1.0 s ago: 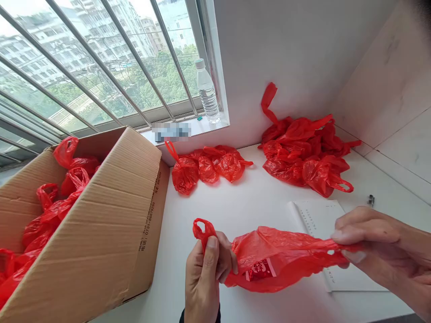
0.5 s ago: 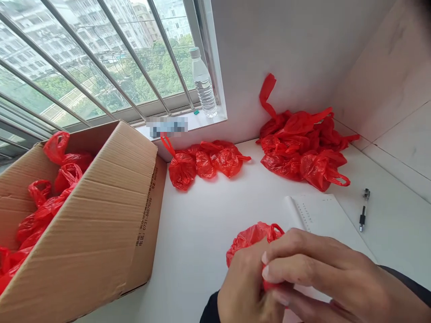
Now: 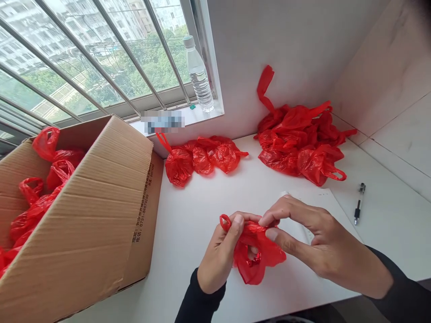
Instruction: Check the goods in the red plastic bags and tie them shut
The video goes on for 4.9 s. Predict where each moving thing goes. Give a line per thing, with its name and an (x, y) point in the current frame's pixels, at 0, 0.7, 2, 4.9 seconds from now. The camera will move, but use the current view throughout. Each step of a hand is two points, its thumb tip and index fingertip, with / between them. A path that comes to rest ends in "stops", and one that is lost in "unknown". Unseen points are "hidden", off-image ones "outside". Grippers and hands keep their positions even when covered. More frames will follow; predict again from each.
red plastic bag of goods: (256, 251) (255, 245) (260, 252) (177, 163)
left hand: (244, 216)/(261, 228) (245, 233)/(247, 228) (244, 241)/(257, 238) (193, 184)/(177, 172)
right hand: (271, 232)/(262, 231) (263, 234)/(244, 223) (257, 234)/(244, 228) (315, 159)/(319, 150)

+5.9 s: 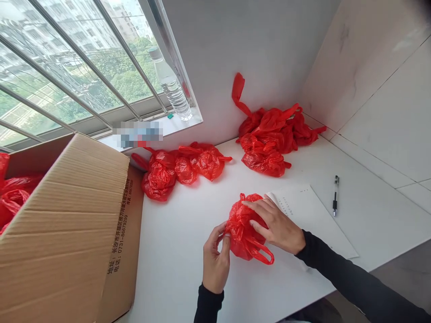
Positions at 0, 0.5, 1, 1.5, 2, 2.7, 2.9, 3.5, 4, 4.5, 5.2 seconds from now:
red plastic bag of goods: (246, 228) (247, 228) (245, 236) (242, 238) (239, 233) (236, 238) (237, 238) (238, 238) (239, 240) stops
left hand: (228, 232)/(229, 220) (238, 256)/(250, 248) (230, 266)/(241, 276) (210, 262)/(225, 276) (238, 256)/(234, 234) (227, 264)/(242, 268) (224, 265)/(236, 287) (236, 257)/(239, 235) (234, 253)/(239, 238) (233, 255)/(237, 246) (233, 255)/(237, 243)
right hand: (254, 221)/(242, 205) (248, 198)/(248, 198) (256, 197)/(253, 194) (262, 201)/(258, 198) (253, 223)/(254, 194) (249, 241)/(239, 217) (251, 239)/(238, 220) (258, 237)/(244, 237) (253, 239)/(243, 236) (250, 236)/(241, 226) (255, 240)/(242, 234)

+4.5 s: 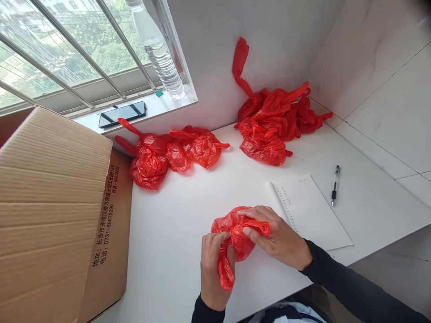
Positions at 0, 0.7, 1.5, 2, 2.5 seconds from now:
red plastic bag of goods: (235, 234) (235, 236) (239, 240) (241, 242) (239, 234)
left hand: (227, 246)/(232, 238) (227, 247)/(232, 235) (237, 255)/(236, 231) (223, 261)/(227, 237) (213, 242)/(215, 239)
right hand: (246, 229)/(237, 218) (251, 232)/(238, 227) (252, 222)/(240, 222) (261, 221)/(255, 192) (267, 210)/(268, 211)

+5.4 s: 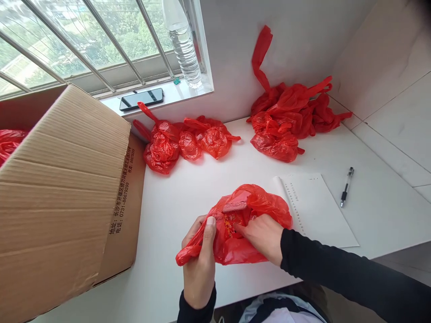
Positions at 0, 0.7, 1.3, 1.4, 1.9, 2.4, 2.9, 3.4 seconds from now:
right hand: (256, 234)/(245, 232) (275, 224)/(255, 207) (272, 226)/(262, 227) (267, 229)/(257, 228) (271, 225)/(264, 227) (270, 225)/(262, 225) (267, 224)/(263, 227) (250, 207)/(247, 207)

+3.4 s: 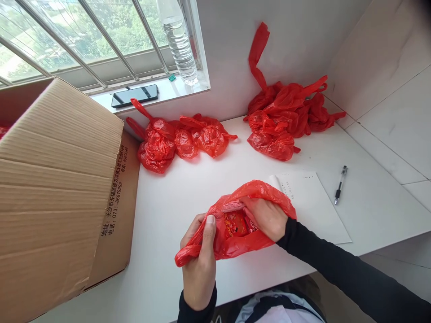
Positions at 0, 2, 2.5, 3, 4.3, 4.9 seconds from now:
red plastic bag of goods: (244, 221) (248, 226) stops

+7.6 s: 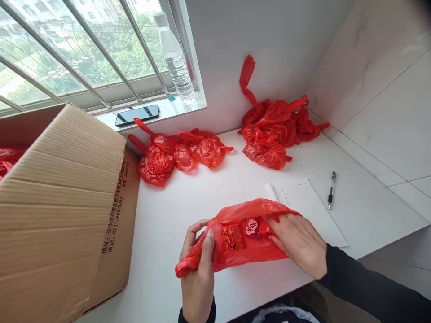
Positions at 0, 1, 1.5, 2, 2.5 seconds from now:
red plastic bag of goods: (248, 234) (254, 237) (246, 237) (246, 227) (251, 226)
right hand: (278, 231)/(266, 222) (198, 269)/(204, 284) (194, 267)/(196, 269) unknown

